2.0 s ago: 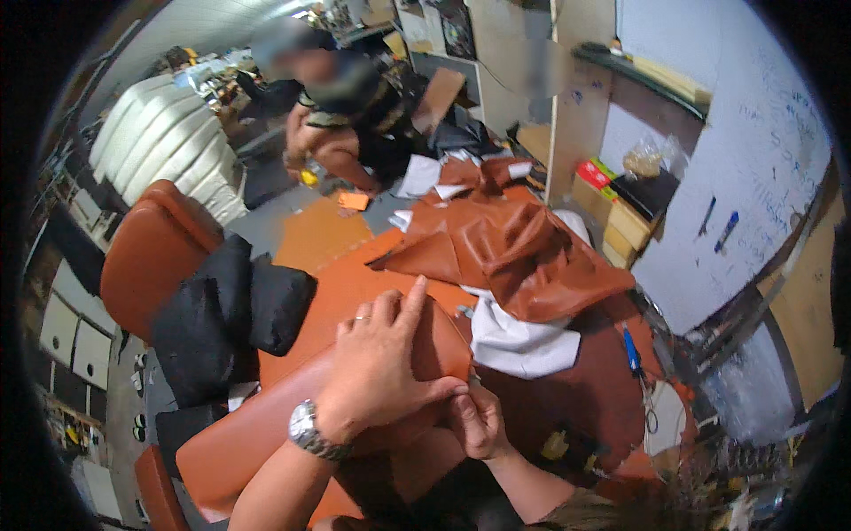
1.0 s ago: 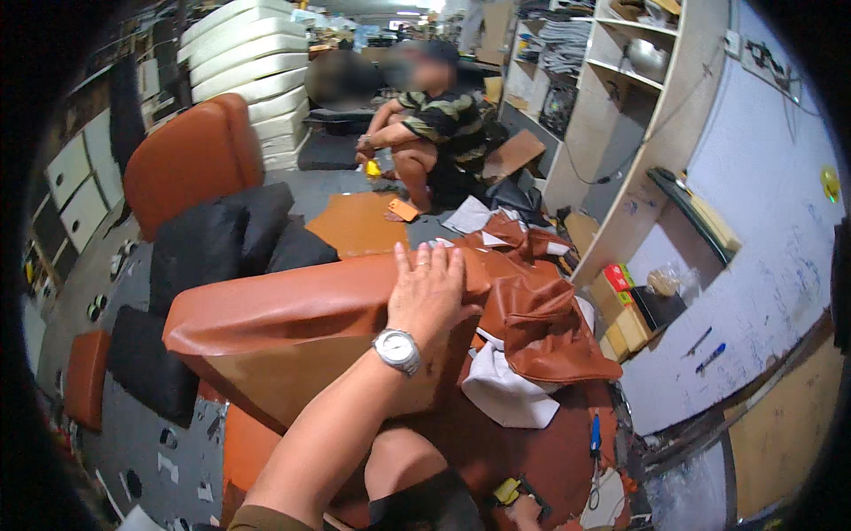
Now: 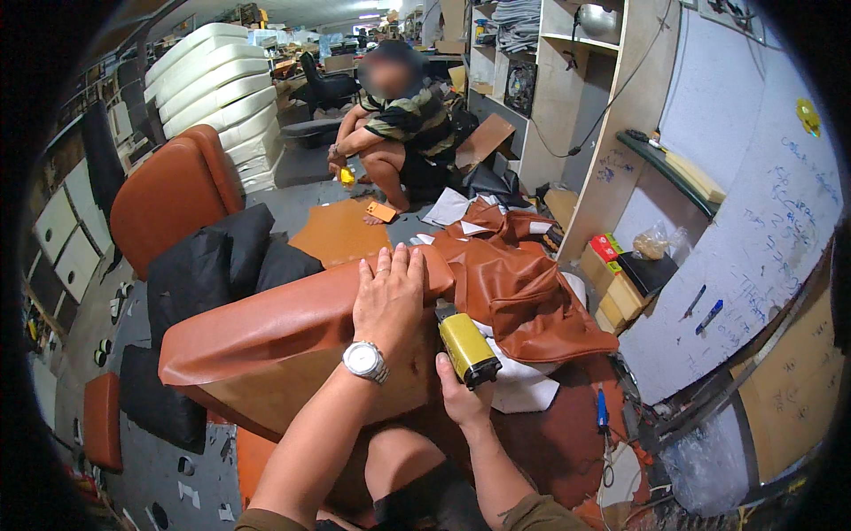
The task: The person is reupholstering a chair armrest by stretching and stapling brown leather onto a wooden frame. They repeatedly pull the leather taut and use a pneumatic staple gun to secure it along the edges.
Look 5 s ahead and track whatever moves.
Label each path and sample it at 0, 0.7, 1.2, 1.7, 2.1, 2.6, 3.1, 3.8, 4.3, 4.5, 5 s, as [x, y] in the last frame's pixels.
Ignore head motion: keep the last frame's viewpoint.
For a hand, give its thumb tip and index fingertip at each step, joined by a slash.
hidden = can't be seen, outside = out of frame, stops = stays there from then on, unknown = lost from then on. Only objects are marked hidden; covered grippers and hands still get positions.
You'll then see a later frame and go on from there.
brown leather-covered wooden cushion panel: [306, 340] [313, 380] [315, 416] [331, 367] [319, 376] [318, 386] [325, 396] [295, 344] [300, 365] [298, 362] [294, 352]
yellow pneumatic staple gun: [465, 348] [505, 465] hidden hidden hidden hidden hidden hidden hidden hidden [510, 486]
left hand: [416, 299]/[410, 249] [460, 330]/[450, 291] [317, 388]/[290, 332] [187, 388]/[182, 387] [347, 376]/[294, 336] [410, 348]/[344, 322] [425, 317]/[414, 281] [396, 290]/[363, 248] [367, 279]/[350, 252] [381, 286]/[345, 247] [371, 294]/[329, 248]
right hand: [440, 357]/[451, 343] [509, 470]/[514, 457] [495, 387]/[510, 360] [431, 323]/[466, 298] [426, 322]/[434, 317] [421, 365]/[403, 354] [437, 352]/[422, 322] [427, 296]/[403, 288] [466, 389]/[476, 383] [497, 452]/[514, 443] [507, 497]/[522, 486]

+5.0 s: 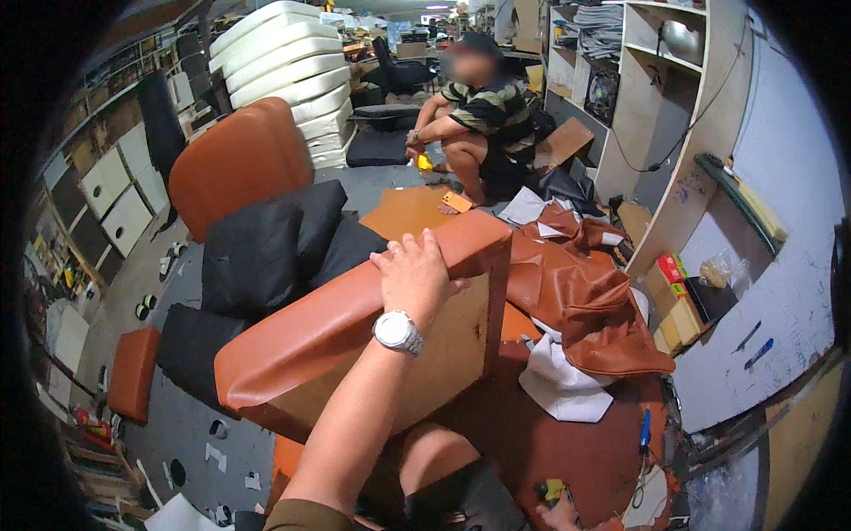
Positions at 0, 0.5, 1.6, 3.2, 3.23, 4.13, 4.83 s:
brown leather-covered wooden cushion panel: [372, 335] [375, 332] [387, 335] [372, 352] [374, 354] [375, 352] [382, 358]
yellow pneumatic staple gun: [552, 493] [533, 345] [523, 404] [540, 468] [541, 467] [524, 347] [520, 398]
left hand: [461, 285]/[423, 233] [457, 289]/[422, 237] [373, 370]/[348, 278] [429, 312]/[387, 255] [429, 315]/[388, 258] [435, 317]/[397, 261] [428, 315]/[407, 269]
right hand: [540, 503]/[555, 495] [507, 362]/[510, 353] [509, 420]/[521, 406] [548, 493]/[567, 465] [549, 491]/[565, 463] [494, 365]/[497, 361] [510, 408]/[517, 412]

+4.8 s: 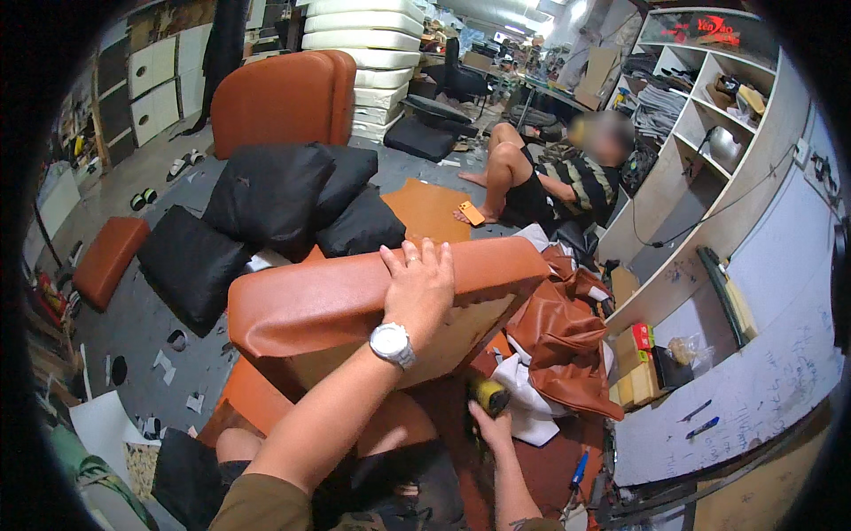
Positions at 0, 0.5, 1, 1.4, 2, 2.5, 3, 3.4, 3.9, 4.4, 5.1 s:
brown leather-covered wooden cushion panel: [386, 315] [400, 360] [391, 354] [393, 359] [391, 357] [387, 324] [370, 281] [373, 277] [363, 271] [342, 275] [347, 283]
yellow pneumatic staple gun: [488, 394] [487, 492] [487, 492] [487, 492] [487, 492] [487, 492] [487, 492] [487, 492] [487, 492] [479, 468] [465, 427]
left hand: [440, 290]/[438, 245] [499, 432]/[525, 392] [319, 409]/[356, 409] [324, 401]/[333, 390] [314, 418]/[335, 404] [293, 329]/[280, 282] [335, 275]/[340, 247] [328, 276]/[336, 248] [353, 283]/[324, 221] [349, 262]/[317, 210] [351, 273]/[321, 214]
right hand: [472, 403]/[476, 411] [512, 415]/[536, 417] [390, 385]/[364, 391] [369, 397]/[359, 415] [359, 416]/[347, 404] [325, 365]/[309, 369] [317, 301]/[302, 290] [360, 282]/[343, 298] [359, 287]/[348, 299] [471, 463]/[486, 452] [455, 439]/[463, 429]

